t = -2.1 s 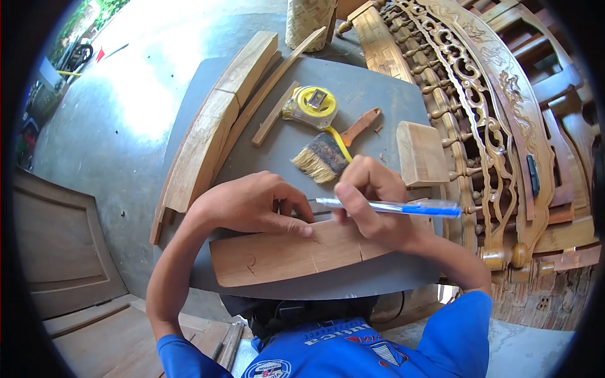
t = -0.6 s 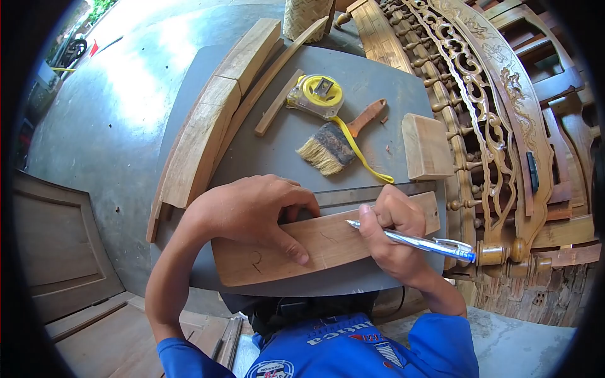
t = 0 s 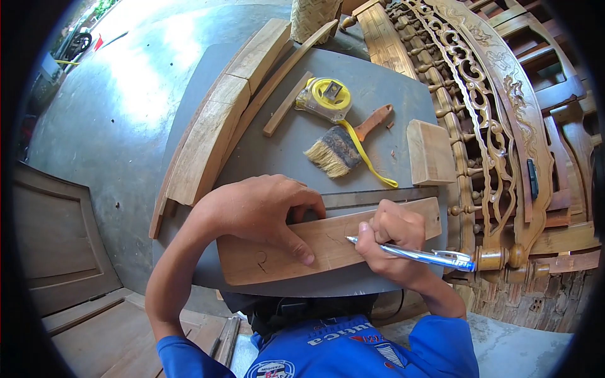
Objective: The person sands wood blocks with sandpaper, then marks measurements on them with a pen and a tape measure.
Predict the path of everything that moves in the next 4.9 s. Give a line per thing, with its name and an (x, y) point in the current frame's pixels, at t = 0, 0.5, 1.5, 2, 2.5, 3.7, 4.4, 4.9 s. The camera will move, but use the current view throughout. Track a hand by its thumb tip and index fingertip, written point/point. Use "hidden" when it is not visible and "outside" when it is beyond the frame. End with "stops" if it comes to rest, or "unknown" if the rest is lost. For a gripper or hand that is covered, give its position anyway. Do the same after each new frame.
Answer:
blue and clear ballpoint pen: (411, 254) (418, 243) (415, 243) (411, 248) (411, 251) (415, 244) (409, 240) (406, 240)
right hand: (360, 228)/(382, 240) (366, 224)/(393, 238) (364, 214)/(393, 233) (363, 217)/(389, 235) (362, 223)/(390, 239) (384, 217)/(397, 208) (362, 212)/(385, 225) (355, 218)/(383, 230)

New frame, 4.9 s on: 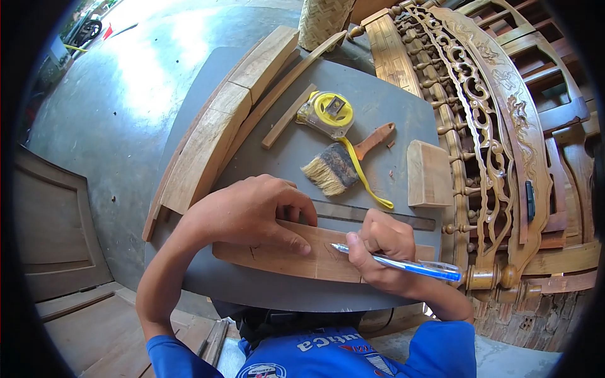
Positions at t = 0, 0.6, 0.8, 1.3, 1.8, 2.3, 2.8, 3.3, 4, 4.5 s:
blue and clear ballpoint pen: (396, 264) (409, 257) (399, 251) (394, 269) (400, 273) (398, 260) (396, 263) (396, 267) (412, 248) (406, 274)
flat wooden plank with pen marks: (323, 253) (321, 259) (322, 258) (319, 258) (321, 260) (320, 259) (320, 259) (320, 260) (325, 262) (336, 268)
right hand: (347, 239)/(374, 252) (364, 242)/(392, 257) (351, 234)/(382, 247) (347, 240)/(377, 255) (351, 250)/(382, 261) (349, 237)/(384, 250) (346, 239)/(374, 251) (348, 246)/(374, 255) (368, 236)/(388, 238) (357, 255)/(382, 271)

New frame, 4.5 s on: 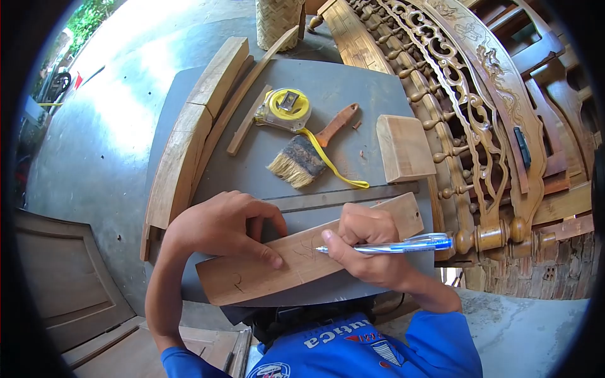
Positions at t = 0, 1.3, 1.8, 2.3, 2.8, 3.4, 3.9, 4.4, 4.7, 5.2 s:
blue and clear ballpoint pen: (385, 248) (385, 256) (382, 263) (382, 261) (380, 266) (379, 270) (374, 236) (338, 235) (321, 252) (315, 245)
flat wooden plank with pen marks: (310, 254) (310, 254) (310, 255) (310, 255) (309, 257) (308, 258) (300, 238) stops
left hand: (282, 271)/(275, 235) (282, 271)/(275, 236) (282, 272)/(274, 235) (282, 272)/(275, 235) (282, 272)/(275, 236) (280, 271)/(275, 238) (266, 197)/(266, 188) (261, 185)/(261, 182) (251, 167)/(255, 169) (242, 173)/(250, 172)
right hand: (328, 237)/(359, 249) (334, 229)/(358, 243) (332, 236)/(351, 246) (333, 231)/(356, 247) (330, 239)/(351, 251) (329, 245)/(354, 258) (332, 236)/(343, 226) (285, 238)/(299, 230) (263, 236)/(296, 242) (263, 240)/(293, 242)

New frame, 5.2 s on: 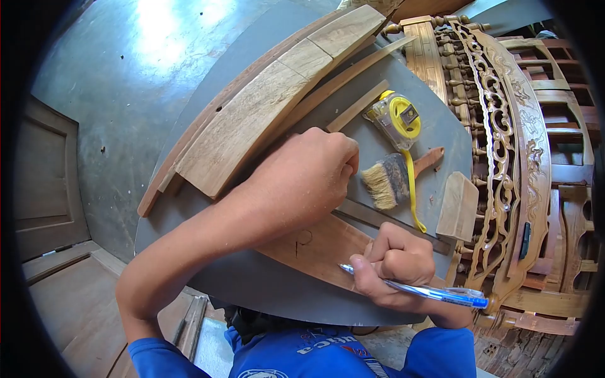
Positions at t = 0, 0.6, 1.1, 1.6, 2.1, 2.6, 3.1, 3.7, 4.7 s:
blue and clear ballpoint pen: (414, 289) (418, 284) (416, 289) (418, 281) (421, 270) (420, 273) (422, 274) (421, 276) (422, 282)
right hand: (348, 263)/(383, 276) (357, 257)/(395, 272) (353, 261)/(387, 276) (354, 253)/(389, 270) (355, 246)/(394, 260) (353, 248)/(394, 262) (358, 247)/(395, 262) (359, 247)/(391, 263) (358, 252)/(383, 263)

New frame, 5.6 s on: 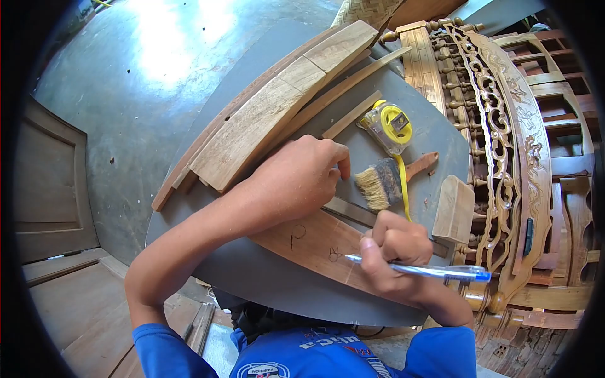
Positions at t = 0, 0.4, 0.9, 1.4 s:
blue and clear ballpoint pen: (418, 270) (406, 267) (404, 267) (403, 273)
right hand: (357, 245)/(390, 260) (342, 245)/(376, 257) (341, 249)/(371, 259) (341, 253)/(377, 262)

